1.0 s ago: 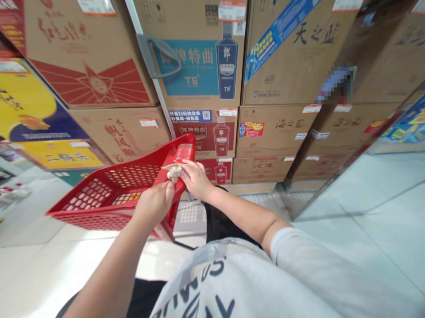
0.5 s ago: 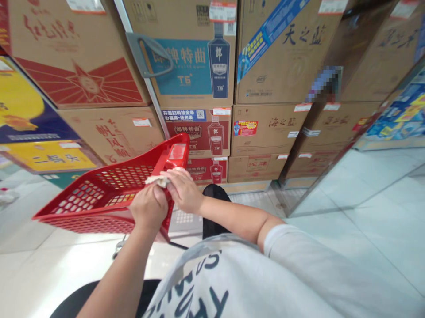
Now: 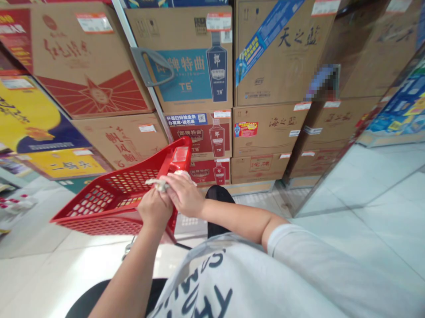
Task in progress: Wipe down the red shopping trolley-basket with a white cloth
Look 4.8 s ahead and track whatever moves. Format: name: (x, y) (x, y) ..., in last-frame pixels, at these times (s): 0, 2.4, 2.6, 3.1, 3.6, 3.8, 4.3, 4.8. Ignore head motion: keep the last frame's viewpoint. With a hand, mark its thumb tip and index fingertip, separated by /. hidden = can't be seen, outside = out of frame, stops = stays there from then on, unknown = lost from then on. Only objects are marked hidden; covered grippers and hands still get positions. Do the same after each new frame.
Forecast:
red shopping trolley: (126, 196) hidden (133, 185) (104, 206) (92, 215) (88, 217) (91, 224) (86, 228)
white cloth: (159, 185) hidden (186, 185) (162, 190) (145, 201) (141, 198) (150, 214) (140, 225)
right hand: (169, 189)/(162, 176) (248, 157)/(246, 156) (205, 176)/(199, 164) (166, 199)/(158, 193) (149, 210)/(138, 202) (154, 211)/(134, 209) (147, 216)/(134, 212) (139, 220)/(123, 215)

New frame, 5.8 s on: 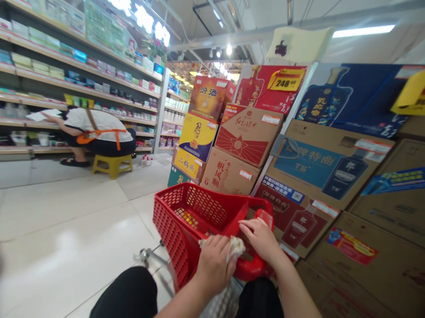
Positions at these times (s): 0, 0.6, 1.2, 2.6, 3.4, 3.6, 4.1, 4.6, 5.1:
white cloth: (230, 248) (203, 226) (214, 234) (195, 225) (203, 232) (198, 225) (211, 236) (205, 232) (232, 254)
left hand: (233, 253)/(235, 246) (205, 232)/(211, 232) (206, 231)/(212, 234) (196, 226)/(201, 228) (199, 230)/(205, 230) (197, 226)/(202, 228) (205, 230)/(209, 236) (205, 233)/(208, 239) (239, 266)/(242, 242)
right hand: (241, 225)/(237, 225) (243, 227)/(239, 228) (244, 229)/(241, 234) (243, 232)/(240, 235) (244, 231)/(241, 233) (243, 231)/(240, 234) (239, 235)/(236, 235) (233, 235)/(230, 236) (236, 223)/(229, 225)

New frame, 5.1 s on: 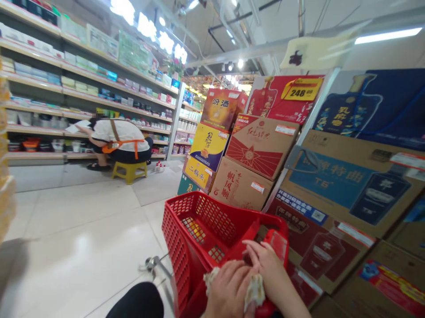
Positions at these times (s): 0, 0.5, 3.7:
red shopping trolley: (216, 242) (213, 242) (179, 225)
white cloth: (247, 287) (255, 287) (139, 244)
left hand: (256, 305)/(258, 272) (256, 299)/(262, 270) (174, 235)/(173, 222)
right hand: (250, 246)/(242, 247) (255, 233)/(250, 226) (239, 236)/(231, 226)

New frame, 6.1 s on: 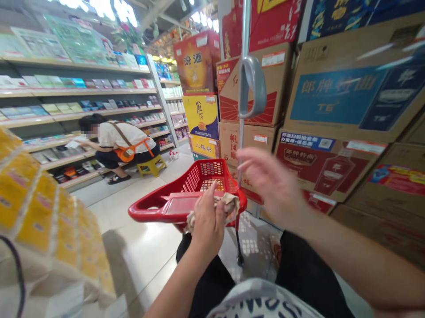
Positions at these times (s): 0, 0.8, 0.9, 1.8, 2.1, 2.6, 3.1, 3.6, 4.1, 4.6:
red shopping trolley: (199, 193) (191, 191) (189, 190) (187, 190) (186, 192) (194, 195) (195, 192) (197, 196) (200, 198) (203, 199)
white cloth: (219, 210) (210, 205) (197, 208) (201, 204) (203, 207) (213, 216) (203, 220) (201, 232) (204, 242) (207, 253)
left hand: (220, 204)/(216, 184) (188, 180)/(184, 188) (186, 181)/(182, 189) (181, 180)/(178, 191) (182, 182)/(180, 192) (191, 187)/(186, 199) (187, 187)/(182, 200) (185, 192)/(181, 200) (186, 194)/(183, 205) (189, 194)/(184, 205)
right hand: (240, 188)/(234, 167) (214, 204)/(205, 199) (201, 212)/(194, 199) (209, 210)/(195, 203) (211, 211)/(196, 205) (224, 223)/(207, 216) (213, 228)/(197, 214) (210, 238)/(194, 236) (218, 240)/(197, 244) (206, 254)/(192, 229)

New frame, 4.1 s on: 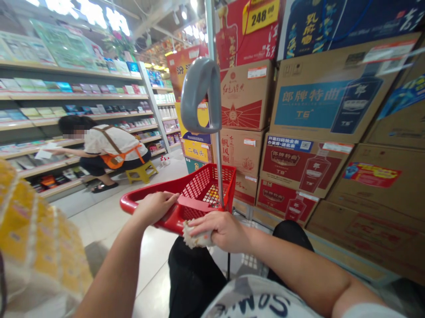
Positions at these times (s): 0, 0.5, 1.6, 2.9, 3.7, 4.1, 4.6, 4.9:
red shopping trolley: (193, 196) (196, 197) (197, 200) (198, 209) (199, 201) stops
white cloth: (197, 235) (199, 246) (199, 240) (204, 246) (203, 241) stops
left hand: (179, 194)/(176, 205) (182, 193)/(177, 205) (182, 194)/(178, 207) (183, 198)/(177, 215) (185, 196)/(178, 210) stops
right hand: (210, 233)/(190, 237) (198, 246)/(185, 224) (200, 247)/(196, 230) (207, 246)/(201, 235) (205, 241)/(206, 235) (202, 231)/(209, 234) (206, 236)/(212, 236) (207, 245)/(206, 235)

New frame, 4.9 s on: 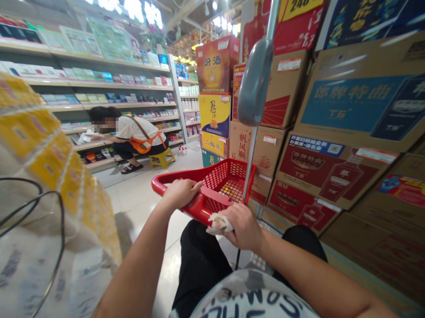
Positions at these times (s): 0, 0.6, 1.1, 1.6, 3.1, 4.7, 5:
red shopping trolley: (214, 187) (214, 187) (214, 187) (214, 187) (208, 183) (247, 199) (263, 195)
white cloth: (219, 224) (215, 224) (213, 224) (224, 231) (225, 210) (210, 198) (222, 194)
left hand: (203, 182)/(197, 194) (204, 182)/(196, 194) (203, 182)/(196, 193) (202, 181)/(198, 191) (216, 202)/(211, 210) (197, 166)/(194, 175) (215, 163)/(215, 169)
right hand: (221, 229)/(220, 220) (217, 225)/(221, 220) (215, 221)/(222, 220) (235, 235)/(225, 225) (229, 205)/(224, 203) (216, 204)/(213, 195) (220, 192)/(225, 177)

